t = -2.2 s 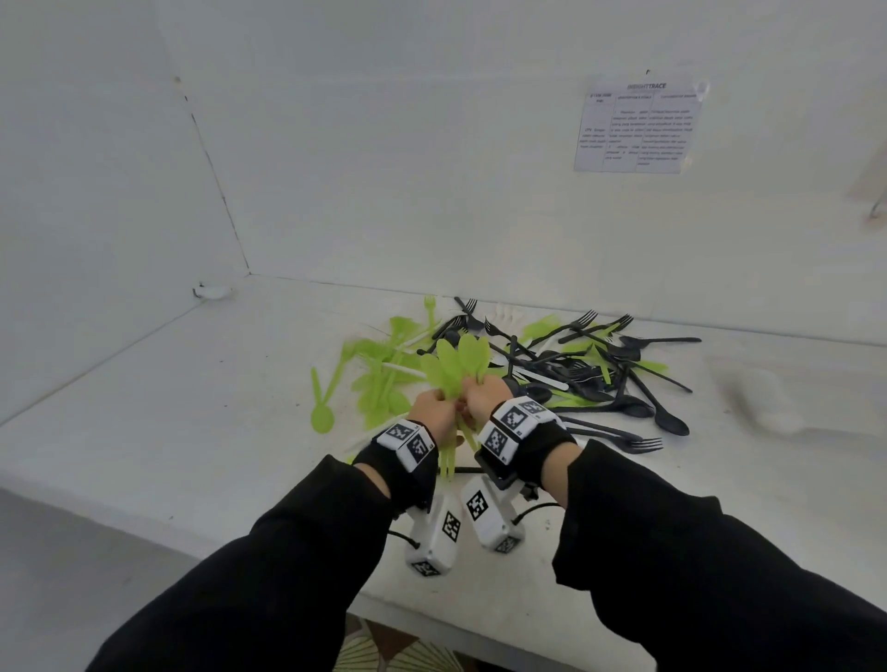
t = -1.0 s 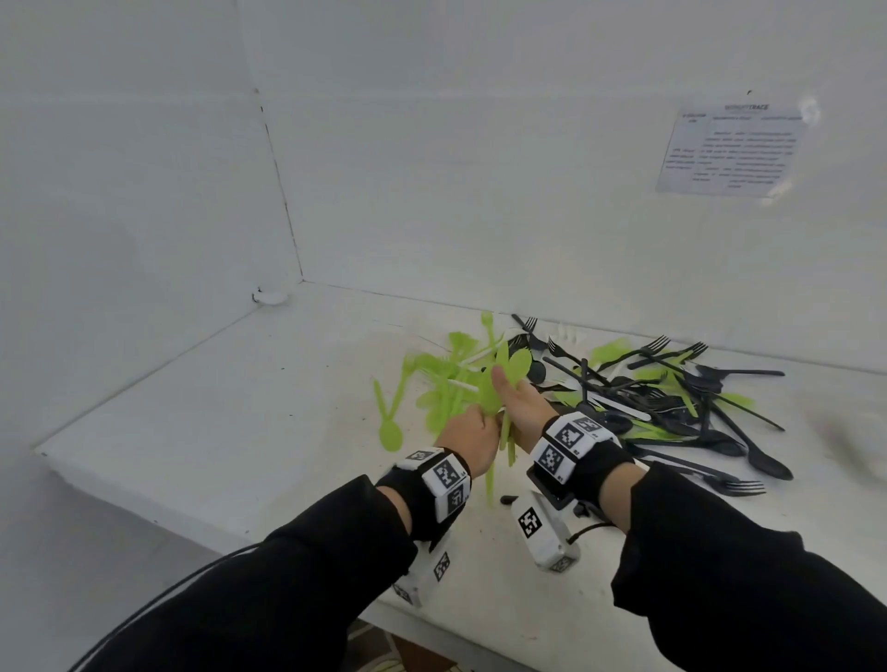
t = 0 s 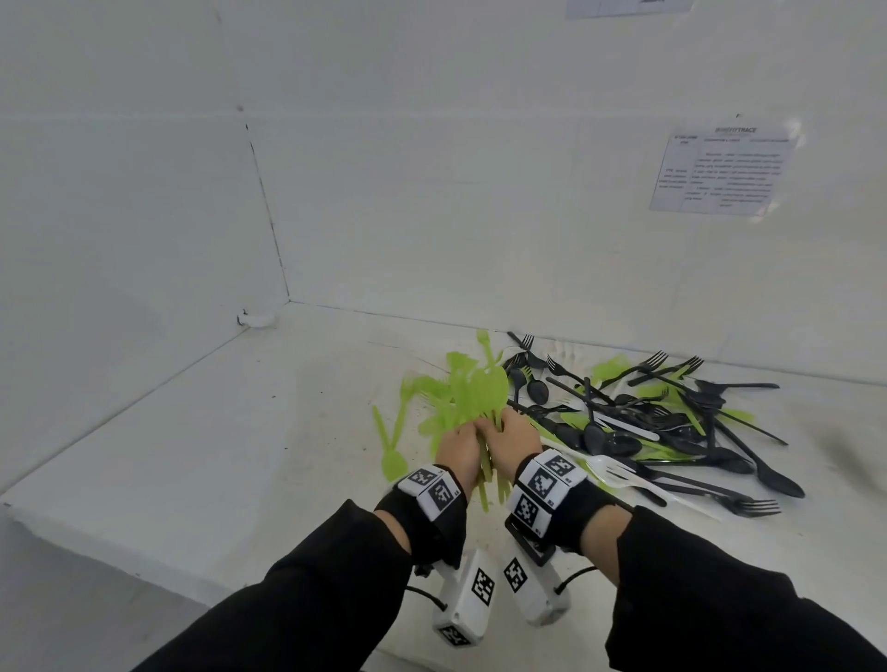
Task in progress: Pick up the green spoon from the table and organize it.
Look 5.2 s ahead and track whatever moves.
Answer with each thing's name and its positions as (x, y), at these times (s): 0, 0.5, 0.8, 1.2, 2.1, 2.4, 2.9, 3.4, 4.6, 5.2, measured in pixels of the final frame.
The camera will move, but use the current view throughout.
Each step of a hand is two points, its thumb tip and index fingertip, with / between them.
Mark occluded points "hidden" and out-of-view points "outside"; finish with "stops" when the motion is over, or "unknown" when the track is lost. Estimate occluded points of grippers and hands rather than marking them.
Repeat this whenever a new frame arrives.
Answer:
bunch of green plastic spoons: (484, 418) (479, 412) (480, 401) (482, 401) (513, 424) (514, 424) (509, 440) (484, 449) (357, 399) (374, 413)
left hand: (474, 429)/(496, 437) (465, 421)/(488, 421) (478, 404)/(497, 413) (484, 407)/(493, 412) (506, 427)/(530, 430) (508, 431)/(528, 433) (513, 439)/(535, 441) (482, 418)/(498, 446) (368, 391)/(367, 399) (388, 411)/(386, 417)
right hand: (480, 416)/(495, 437) (481, 407)/(489, 424) (487, 403)/(489, 421) (487, 404)/(485, 419) (516, 415)/(514, 422) (522, 419)/(513, 436) (510, 422)/(504, 437) (477, 395)/(468, 404) (454, 393)/(447, 393) (464, 426)/(456, 422)

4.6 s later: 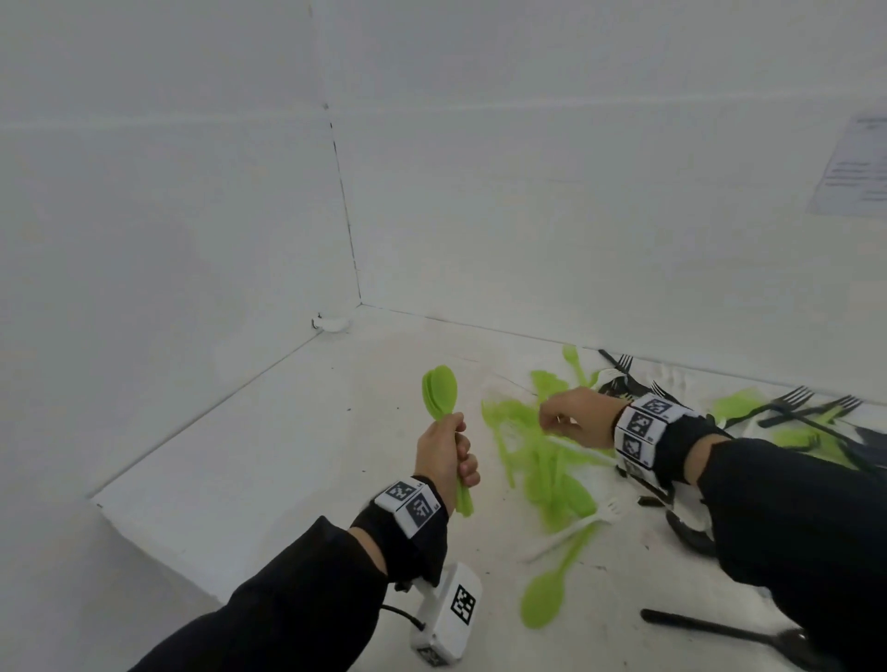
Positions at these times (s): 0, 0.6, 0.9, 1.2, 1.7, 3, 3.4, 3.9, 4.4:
bunch of green plastic spoons: (449, 430) (469, 448) (477, 456) (473, 454) (487, 444) (526, 459) (513, 455) (520, 458) (564, 444)
green plastic spoon: (554, 579) (554, 579) (554, 579) (554, 579) (539, 539) hidden hidden hidden hidden
left hand: (461, 420)/(461, 432) (483, 446)/(483, 455) (490, 453)/(489, 463) (486, 448)/(489, 460) (494, 435)/(503, 447) (512, 455)/(535, 452) (504, 451)/(517, 443) (519, 453)/(542, 459) (559, 445)/(577, 445)
right hand: (554, 426)/(544, 425) (563, 465)/(551, 457) (585, 412)/(570, 403) (566, 523)/(580, 516) (558, 527)/(559, 514) (534, 464)/(536, 466) (524, 463)/(535, 472) (533, 458)/(530, 463) (575, 431)/(567, 442)

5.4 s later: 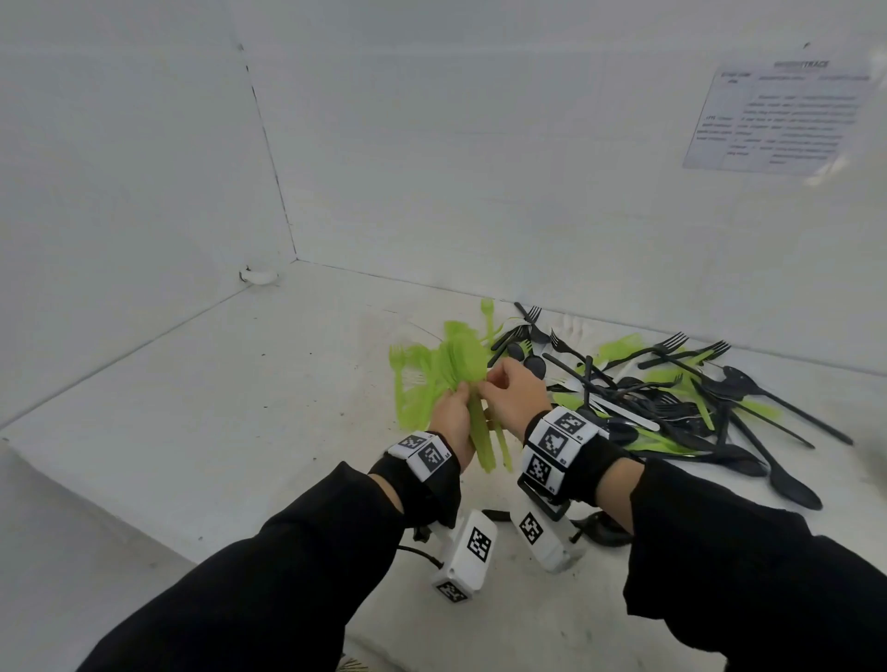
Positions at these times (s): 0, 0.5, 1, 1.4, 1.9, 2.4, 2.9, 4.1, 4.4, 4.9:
bunch of green plastic spoons: (473, 388) (482, 385) (492, 391) (497, 397) (499, 396) (500, 397) (492, 394) (405, 353) (395, 354) (417, 335)
green plastic spoon: hidden hidden hidden hidden hidden hidden hidden (457, 424) (461, 430) (479, 349)
left hand: (461, 385)/(479, 386) (479, 385)/(499, 385) (490, 389)/(502, 382) (498, 393)/(508, 385) (491, 390)/(509, 388) (492, 396)/(506, 388) (496, 380)/(513, 380) (415, 338)/(421, 341) (409, 342)/(413, 348) (428, 325)/(432, 331)
right hand: (478, 381)/(488, 382) (497, 372)/(499, 370) (501, 377)/(502, 374) (506, 381)/(505, 383) (501, 387)/(495, 379) (498, 392)/(495, 380) (494, 403)/(486, 378) (467, 348)/(477, 351) (438, 439)/(463, 415) (463, 351)/(479, 341)

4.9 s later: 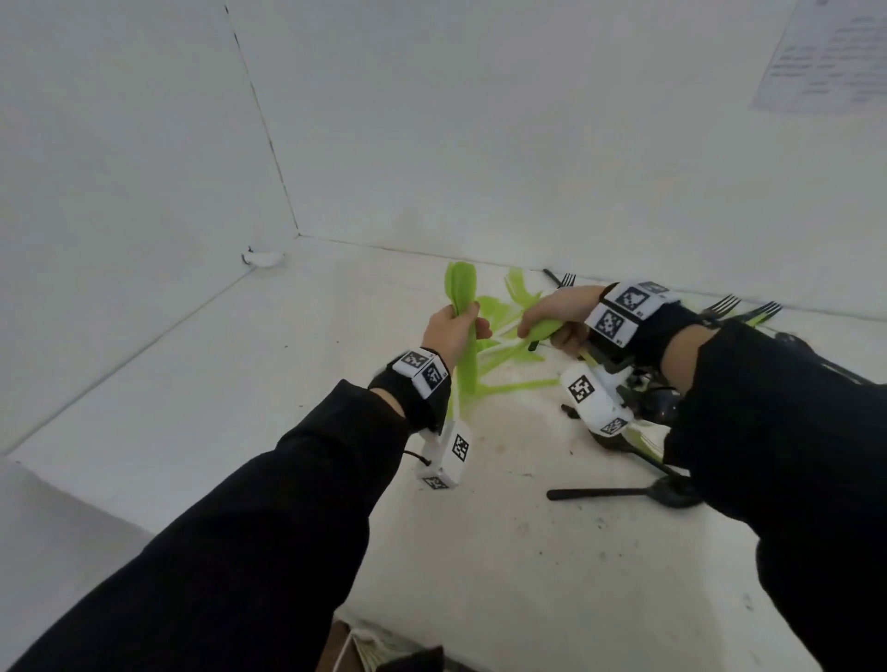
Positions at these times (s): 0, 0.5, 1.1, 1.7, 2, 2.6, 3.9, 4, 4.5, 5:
bunch of green plastic spoons: (464, 319) (469, 337) (461, 341) (435, 333) (428, 329) (383, 338) (415, 331) (432, 329) (511, 341) (576, 348)
green plastic spoon: hidden hidden hidden hidden hidden hidden (439, 281) (441, 302) hidden hidden
left hand: (475, 306)/(481, 314) (468, 315)/(485, 327) (472, 323)/(476, 333) (443, 315)/(450, 323) (437, 317)/(441, 320) (393, 320)/(397, 321) (423, 316)/(427, 316) (438, 315)/(444, 311) (523, 321)/(548, 319) (586, 332)/(596, 328)
right hand: (520, 335)/(541, 324) (499, 302)/(497, 307) (497, 329)/(502, 339) (500, 360)/(514, 372) (526, 344)/(531, 351) (501, 345)/(485, 336) (434, 296)/(444, 309) (430, 309)/(440, 318) (525, 324)/(516, 320) (654, 370)/(658, 375)

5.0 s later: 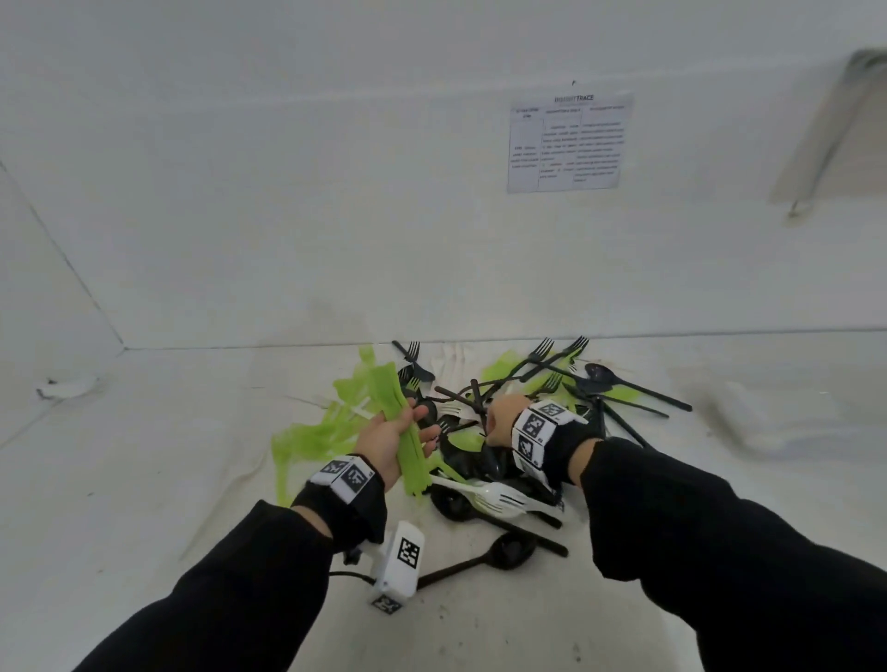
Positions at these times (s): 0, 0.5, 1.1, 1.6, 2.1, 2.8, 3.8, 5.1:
bunch of green plastic spoons: (402, 427) (413, 424) (409, 427) (412, 420) (378, 431) (407, 424) (474, 405) (482, 409)
left hand: (410, 409)/(416, 403) (422, 404)/(430, 407) (421, 407)/(429, 414) (422, 399)/(427, 402) (391, 420)/(387, 421) (422, 414)/(417, 416) (483, 397)/(482, 395) (496, 402)/(493, 400)
right hand: (482, 428)/(490, 430) (500, 447)/(505, 445) (514, 408)/(508, 408) (419, 406)/(416, 400) (458, 491)/(458, 495) (514, 442)/(514, 420) (539, 383)/(572, 387) (552, 293)/(555, 295)

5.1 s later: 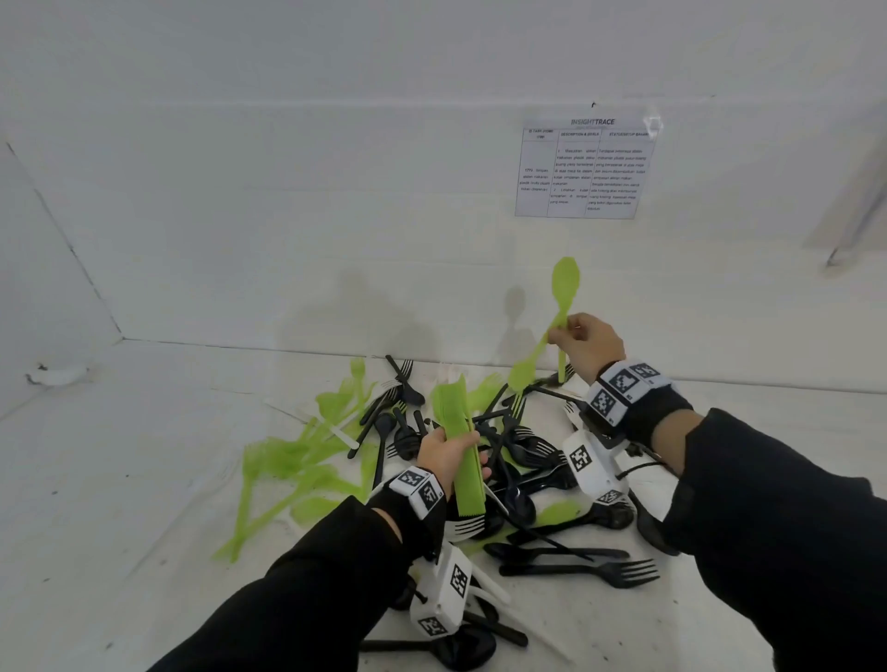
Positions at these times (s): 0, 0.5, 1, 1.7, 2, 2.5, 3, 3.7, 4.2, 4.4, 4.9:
bunch of green plastic spoons: (462, 446) (443, 444) (422, 430) (429, 441) (437, 441) (454, 441) (449, 446) (437, 450) (430, 445) (436, 444) (438, 444)
green plastic spoon: (564, 302) (572, 366) (501, 427) hidden hidden hidden hidden hidden hidden hidden hidden
green plastic spoon: (534, 360) (494, 384) (444, 399) hidden hidden hidden hidden hidden hidden hidden hidden
left hand: (478, 441)/(474, 439) (460, 438)/(463, 435) (447, 404)/(439, 412) (450, 433)/(448, 432) (435, 412)/(451, 426) (449, 424)/(467, 423) (454, 440)/(465, 431) (437, 431)/(460, 443) (433, 430)/(446, 434) (446, 427)/(454, 429) (435, 421)/(454, 429)
right hand: (549, 329)/(554, 330) (535, 372)/(535, 376) (488, 418)/(484, 422) (455, 421)/(454, 445) (453, 414)/(445, 424) (455, 415)/(458, 405) (455, 429)/(457, 432) (448, 434)/(443, 448) (441, 450)/(422, 449) (439, 439)/(437, 437) (446, 445)/(432, 450)

